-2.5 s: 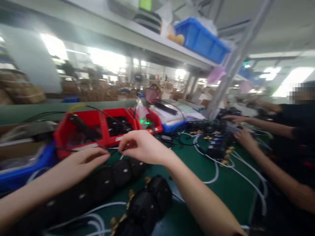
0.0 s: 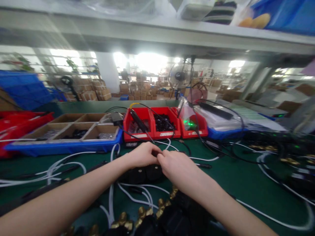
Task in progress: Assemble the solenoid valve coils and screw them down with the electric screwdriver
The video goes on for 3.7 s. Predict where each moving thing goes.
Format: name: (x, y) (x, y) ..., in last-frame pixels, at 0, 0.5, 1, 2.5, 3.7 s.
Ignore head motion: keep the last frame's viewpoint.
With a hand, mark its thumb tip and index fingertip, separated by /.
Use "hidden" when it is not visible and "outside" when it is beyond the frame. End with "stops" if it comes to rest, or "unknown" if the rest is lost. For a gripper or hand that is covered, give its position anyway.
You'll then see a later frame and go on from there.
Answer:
left hand: (160, 162)/(165, 160) (163, 167)/(164, 160) (165, 168)/(165, 159) (176, 163)/(180, 154) (180, 159)/(175, 152)

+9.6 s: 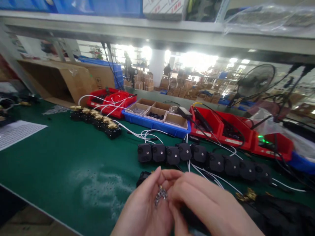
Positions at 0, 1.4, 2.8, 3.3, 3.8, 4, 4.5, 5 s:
handful of small silver screws: (160, 195) (126, 151) hidden hidden (128, 150) (128, 151) (128, 150) (136, 141)
left hand: (164, 169)/(177, 173) (129, 142)/(128, 144) (128, 141)/(130, 137) (128, 143)/(131, 138) (128, 141)/(132, 141) (129, 141)/(133, 141) (129, 141)/(132, 142) (136, 131)/(140, 127)
right hand: (172, 206)/(170, 219) (139, 151)/(139, 155) (124, 154)/(125, 154) (124, 149)/(127, 151) (157, 150)/(157, 153) (157, 151)/(156, 153) (157, 151)/(159, 148) (139, 141)/(140, 143)

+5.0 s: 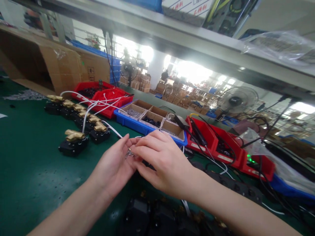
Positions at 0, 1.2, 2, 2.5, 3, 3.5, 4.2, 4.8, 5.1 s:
handful of small silver screws: (129, 153) (144, 157) (151, 164) (149, 163) (147, 161) (148, 163) (150, 164) (156, 170) (159, 173)
left hand: (130, 139)/(137, 137) (142, 143)/(150, 141) (150, 149)/(160, 151) (154, 154)/(163, 153) (147, 146)/(156, 146) unknown
right hand: (135, 158)/(136, 158) (169, 170)/(167, 172) (170, 156)/(170, 157) (153, 170)/(155, 173) (187, 163)/(183, 165) (182, 166)/(178, 168) (180, 160)/(183, 159) (155, 176)/(157, 176) (179, 166)/(179, 171)

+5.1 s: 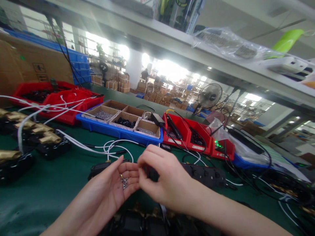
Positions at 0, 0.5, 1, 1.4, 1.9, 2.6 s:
handful of small silver screws: (124, 182) (120, 178) stops
left hand: (128, 162)/(136, 164) (120, 157)/(131, 158) unknown
right hand: (143, 170)/(143, 176) (173, 166)/(172, 168) (175, 166)/(174, 169) (175, 165)/(174, 169) (172, 164)/(172, 167) (170, 165)/(170, 169)

